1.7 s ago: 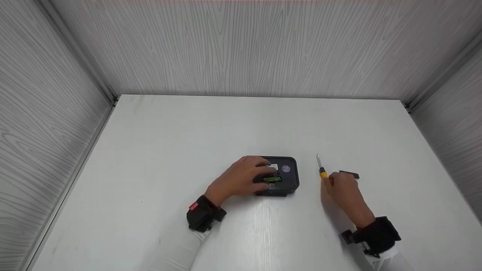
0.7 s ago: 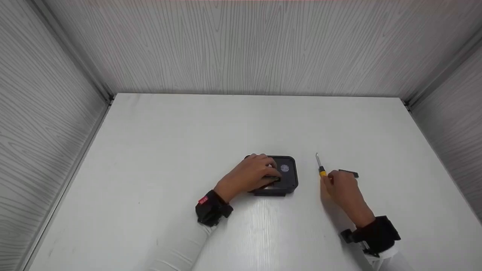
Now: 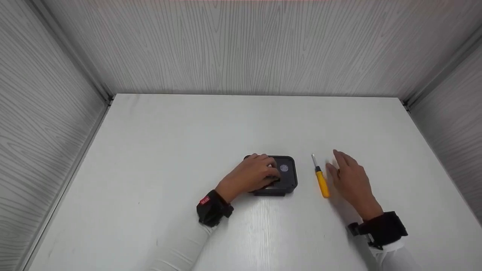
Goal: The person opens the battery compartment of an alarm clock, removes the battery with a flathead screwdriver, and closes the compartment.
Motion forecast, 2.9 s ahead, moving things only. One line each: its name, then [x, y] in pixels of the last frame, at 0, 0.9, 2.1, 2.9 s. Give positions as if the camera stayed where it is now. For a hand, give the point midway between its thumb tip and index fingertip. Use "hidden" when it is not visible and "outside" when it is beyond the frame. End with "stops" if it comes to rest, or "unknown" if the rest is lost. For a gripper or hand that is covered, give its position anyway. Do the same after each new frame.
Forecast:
green battery: [272, 178] [272, 178] [270, 175] [261, 175]
left hand: [273, 175] [272, 174] [270, 171] [255, 169]
right hand: [327, 155] [337, 146] stops

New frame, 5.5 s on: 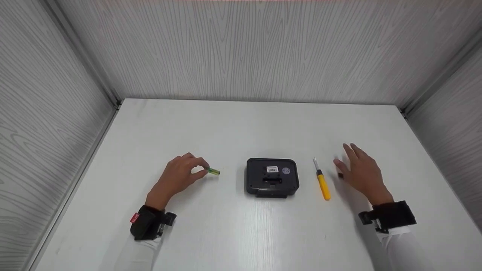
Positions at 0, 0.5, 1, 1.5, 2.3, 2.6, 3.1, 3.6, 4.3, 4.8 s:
green battery: [213, 171] [209, 175] [204, 174] stops
left hand: [205, 167] [200, 171] [196, 171] [194, 172] [195, 172] [199, 168] [209, 157] [222, 157] unknown

